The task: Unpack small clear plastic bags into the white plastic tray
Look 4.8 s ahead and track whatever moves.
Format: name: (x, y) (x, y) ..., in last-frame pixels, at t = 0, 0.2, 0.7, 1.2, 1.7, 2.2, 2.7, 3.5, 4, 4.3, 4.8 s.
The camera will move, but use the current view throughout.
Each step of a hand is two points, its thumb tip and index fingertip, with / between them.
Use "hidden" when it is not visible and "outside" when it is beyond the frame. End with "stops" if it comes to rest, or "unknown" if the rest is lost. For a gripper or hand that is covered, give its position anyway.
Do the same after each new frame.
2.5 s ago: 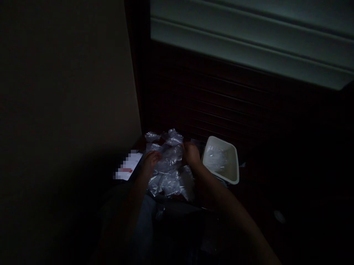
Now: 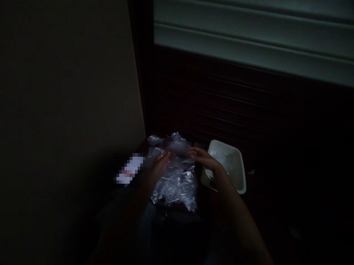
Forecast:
small clear plastic bag: (179, 149) (178, 152) (178, 153) (178, 155) (178, 155) (176, 151) (176, 152) (178, 154) (177, 158) stops
left hand: (170, 152)/(170, 153) (171, 155)/(171, 155) (167, 156)/(169, 156) (165, 155)/(168, 155) (170, 158)/(167, 159) (166, 154)/(164, 155) (164, 154)/(163, 155) (165, 157)/(164, 156) (164, 157)/(164, 157) (163, 157)/(165, 155) (166, 158)/(163, 150)

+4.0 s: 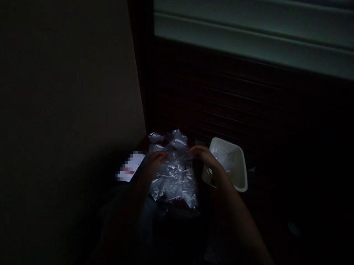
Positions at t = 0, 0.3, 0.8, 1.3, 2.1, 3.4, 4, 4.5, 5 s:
right hand: (194, 151)/(190, 151) (193, 148)/(189, 150) (191, 153)/(190, 148) (191, 152)/(190, 146) (187, 155)/(186, 150) (189, 154)/(189, 152) (190, 152)/(189, 152) stops

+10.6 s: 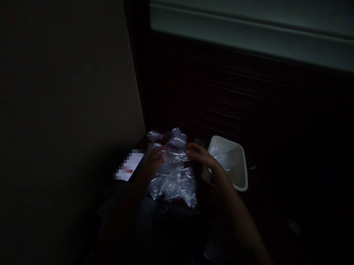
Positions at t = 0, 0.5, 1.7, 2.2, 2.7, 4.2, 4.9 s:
small clear plastic bag: (176, 155) (176, 158) (180, 158) (176, 150) (174, 161) (177, 163) (177, 163)
left hand: (166, 159)/(164, 148) (166, 161)/(166, 149) (176, 160)/(176, 160) (170, 156)/(170, 156) (173, 160)/(174, 160) (174, 166)/(177, 156) (176, 166)/(176, 163)
right hand: (187, 152)/(185, 146) (187, 156)/(186, 154) (184, 155)/(183, 149) (188, 148)/(184, 145) (173, 166)/(172, 159) (175, 166)/(175, 170) (178, 166)/(178, 161)

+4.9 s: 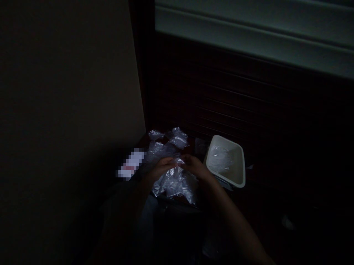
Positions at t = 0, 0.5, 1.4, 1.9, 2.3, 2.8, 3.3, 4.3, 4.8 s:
small clear plastic bag: (179, 162) (179, 160) (181, 163) (221, 144) (218, 154) (219, 156) hidden hidden hidden
left hand: (178, 164)/(178, 162) (178, 164)/(178, 162) (179, 168)/(179, 165) (173, 159)/(172, 158) (173, 158)/(172, 158) (173, 158)/(173, 159) (173, 159)/(173, 159) (168, 155)/(167, 155) (167, 154)/(166, 154)
right hand: (180, 165)/(179, 160) (182, 160)/(183, 157) (183, 162)/(184, 164) (227, 138)/(226, 136) (213, 156)/(212, 153) (214, 154)/(213, 156) unknown

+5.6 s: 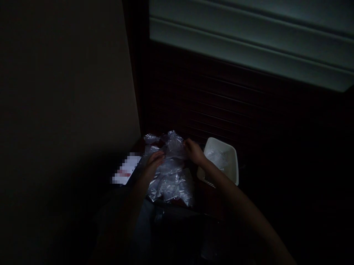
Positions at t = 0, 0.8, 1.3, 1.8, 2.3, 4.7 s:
small clear plastic bag: (175, 149) (174, 152) (169, 163) (171, 164) (171, 160) (172, 158)
white plastic tray: (220, 162) (220, 162) (222, 162) (222, 171) stops
right hand: (184, 145)/(183, 146) (185, 148)/(185, 146) (204, 154)/(207, 150) (200, 169)/(202, 161) (182, 160)/(177, 156) (186, 149)/(183, 148)

